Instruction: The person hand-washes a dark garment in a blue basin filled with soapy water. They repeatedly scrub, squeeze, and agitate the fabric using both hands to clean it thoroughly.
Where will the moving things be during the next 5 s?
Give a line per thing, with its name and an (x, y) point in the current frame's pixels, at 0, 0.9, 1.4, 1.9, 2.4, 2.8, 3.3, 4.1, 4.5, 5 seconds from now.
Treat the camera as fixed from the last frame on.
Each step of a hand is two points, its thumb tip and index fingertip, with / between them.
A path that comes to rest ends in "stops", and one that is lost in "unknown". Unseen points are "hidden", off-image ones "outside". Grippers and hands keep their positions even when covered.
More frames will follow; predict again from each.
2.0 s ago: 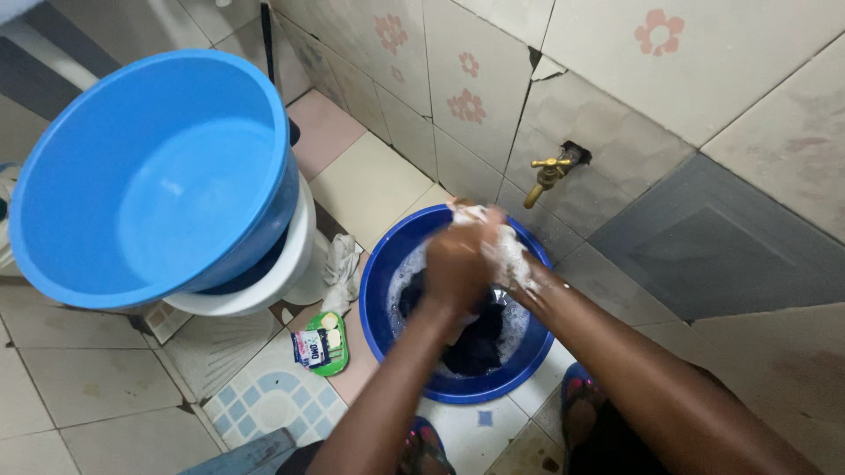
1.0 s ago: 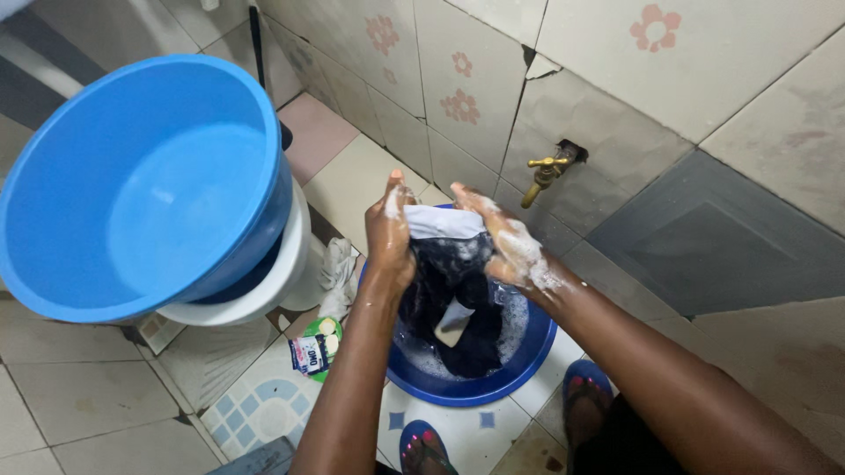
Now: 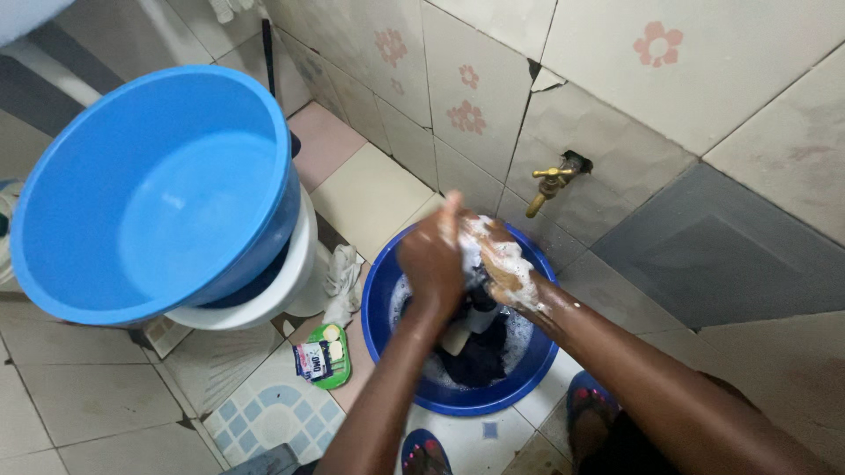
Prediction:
dark garment with white trim: (473, 330) (444, 303) (437, 292) (469, 333) (433, 305) (476, 338) (475, 339) (451, 311) (442, 312) (430, 293)
left hand: (464, 209)/(467, 222) (412, 232)/(420, 232) (390, 187)/(404, 198) (484, 219)/(484, 219) (517, 250)/(506, 260) (482, 226)/(476, 245) (488, 241)/(482, 254) (457, 226)/(446, 225) (422, 264)/(421, 260) (369, 210)/(368, 220)
right hand: (471, 206)/(467, 240) (449, 246)/(455, 252) (459, 218)/(455, 223) (468, 225)/(452, 227) (471, 220)/(457, 227) (463, 223)/(451, 233) (463, 216)/(453, 230) (469, 196)/(464, 217) (451, 237)/(458, 249) (436, 248)/(437, 247)

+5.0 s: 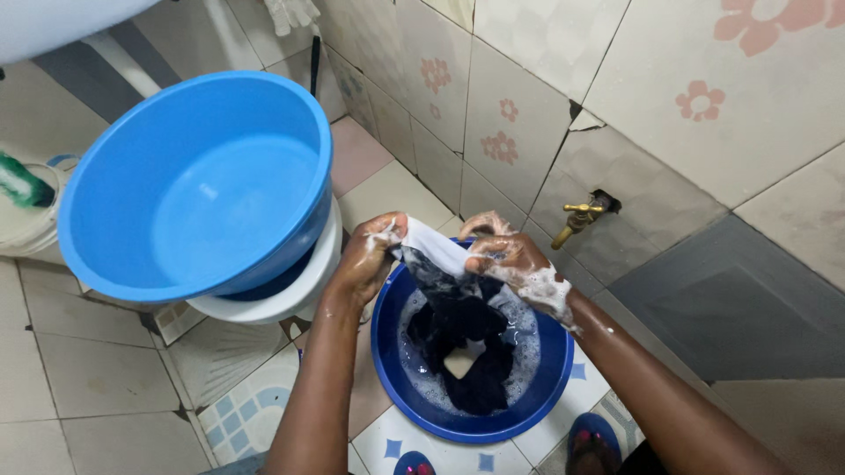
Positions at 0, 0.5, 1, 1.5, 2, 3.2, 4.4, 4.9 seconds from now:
dark garment with white trim: (456, 314) (455, 333) (479, 347) (447, 337) (463, 334) (480, 328) (432, 337) (452, 349)
left hand: (405, 229)/(404, 238) (510, 276)/(512, 276) (489, 261)/(483, 270) (529, 286)/(520, 295) (471, 260)/(447, 268) (438, 288)/(442, 287) (436, 272)/(440, 272) (472, 262)/(481, 264)
right hand: (468, 272)/(467, 271) (494, 255)/(475, 267) (477, 260)/(465, 270) (475, 261)/(467, 272) (484, 280)/(475, 279) (455, 260)/(453, 267) (463, 245)/(465, 257) (458, 259)/(442, 260)

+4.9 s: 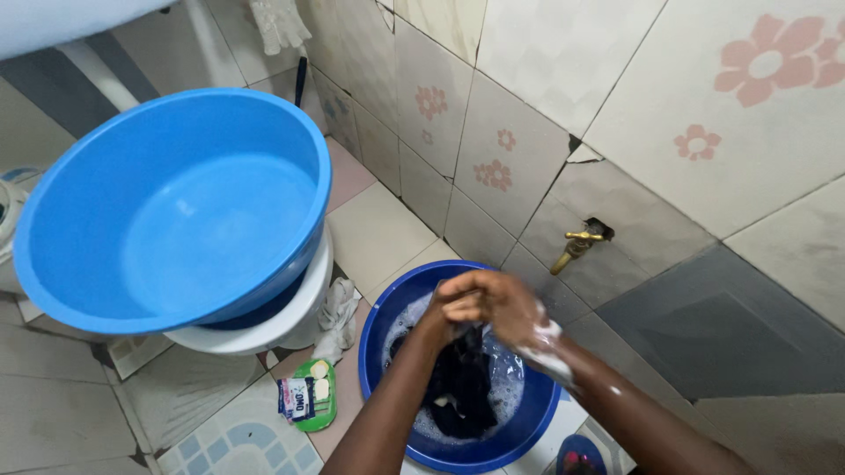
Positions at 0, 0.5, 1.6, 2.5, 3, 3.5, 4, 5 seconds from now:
dark garment with white trim: (459, 372) (471, 358) (488, 383) (494, 394) (490, 374) (496, 388) (496, 367) (480, 356)
left hand: (471, 285)/(479, 287) (504, 288)/(498, 289) (522, 282)/(514, 293) (520, 289)/(510, 298) (507, 263)/(492, 281) (521, 271)/(517, 274) (499, 317)/(486, 313) (479, 279)/(462, 283)
right hand: (473, 281)/(455, 283) (514, 299)/(512, 297) (519, 273)/(486, 275) (507, 268)/(478, 277) (504, 266)/(476, 279) (504, 264)/(478, 280) (489, 273)/(483, 291) (484, 293)/(480, 289)

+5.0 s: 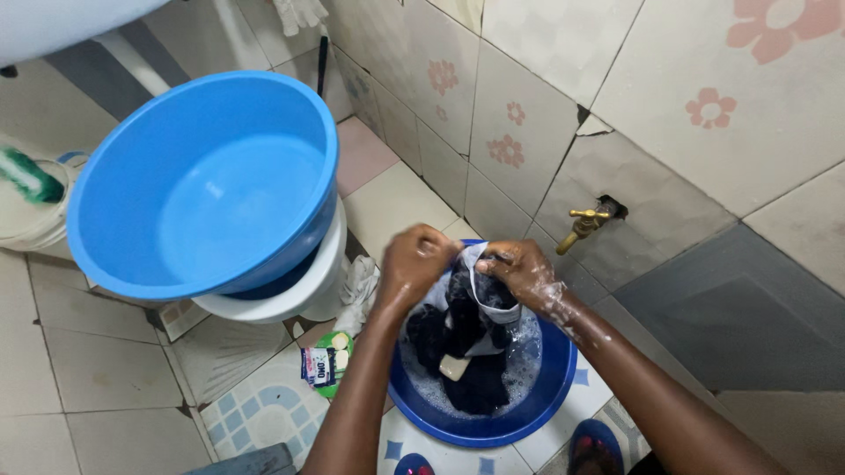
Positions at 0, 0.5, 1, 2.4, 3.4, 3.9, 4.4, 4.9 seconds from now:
dark garment with white trim: (469, 330) (469, 326) (466, 320) (491, 368) (491, 369) (477, 327) (470, 321) (470, 313)
left hand: (466, 253)/(451, 256) (456, 258)/(451, 237) (450, 244)/(450, 250) (527, 270)/(517, 277) (524, 275)/(529, 265) (476, 266)/(472, 277) (444, 247)/(449, 257) (467, 260)/(456, 258)
right hand: (478, 267)/(476, 263) (490, 261)/(493, 248) (487, 256)/(488, 253) (488, 250)/(480, 264) (491, 245)/(486, 263) (516, 222)/(513, 242) (466, 277)/(476, 266) (512, 235)/(498, 244)

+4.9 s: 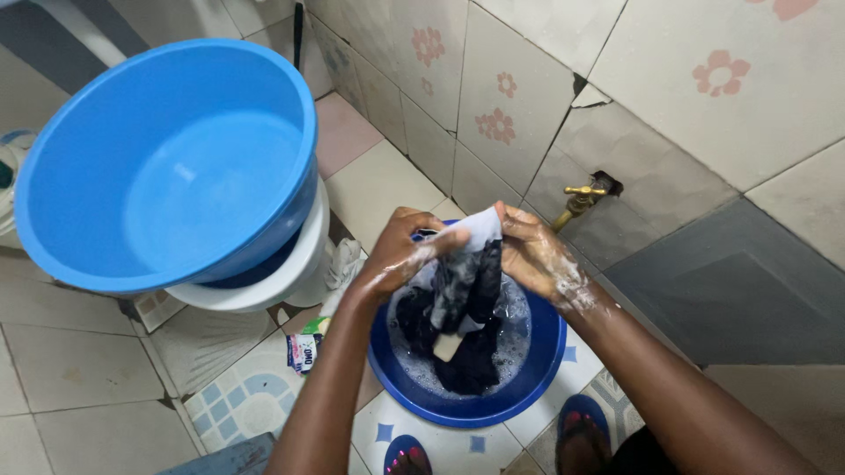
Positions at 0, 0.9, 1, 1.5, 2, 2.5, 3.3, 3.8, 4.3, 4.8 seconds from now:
dark garment with white trim: (458, 293) (438, 316) (475, 351) (454, 316) (441, 311) (447, 323) (441, 320) stops
left hand: (455, 237)/(443, 234) (502, 254)/(502, 257) (486, 238)/(480, 243) (448, 227)/(441, 247) (439, 262)/(435, 253) (435, 273)/(427, 267) (446, 266)/(445, 259) (464, 276)/(464, 271) (472, 256)/(463, 262) (435, 257)/(428, 256)
right hand: (502, 209)/(488, 219) (490, 233)/(475, 239) (488, 244)/(474, 248) (472, 264)/(465, 270) (477, 263)/(478, 261) (478, 259)/(476, 255) (469, 249)/(458, 255) (455, 249)/(441, 255) (458, 239)/(444, 246) (485, 258)/(474, 256)

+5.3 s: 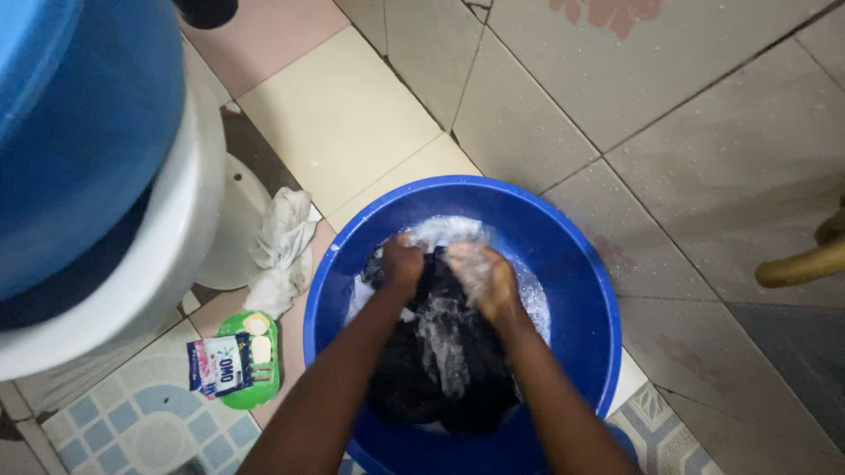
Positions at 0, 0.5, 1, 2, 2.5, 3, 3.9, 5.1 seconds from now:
dark garment with white trim: (442, 340) (436, 363) (436, 390) (397, 413) outside outside outside outside
left hand: (429, 238)/(414, 234) (477, 278)/(474, 260) (465, 304)/(423, 278) outside/(364, 426) (328, 415)/(290, 313) outside/(278, 426) outside/(316, 465) (470, 437)/(585, 339)
right hand: (476, 248)/(466, 252) (473, 255)/(459, 263) (493, 283)/(482, 283) (449, 351)/(437, 342) (436, 327)/(423, 314) (335, 427)/(306, 404) (476, 412)/(487, 361) unknown

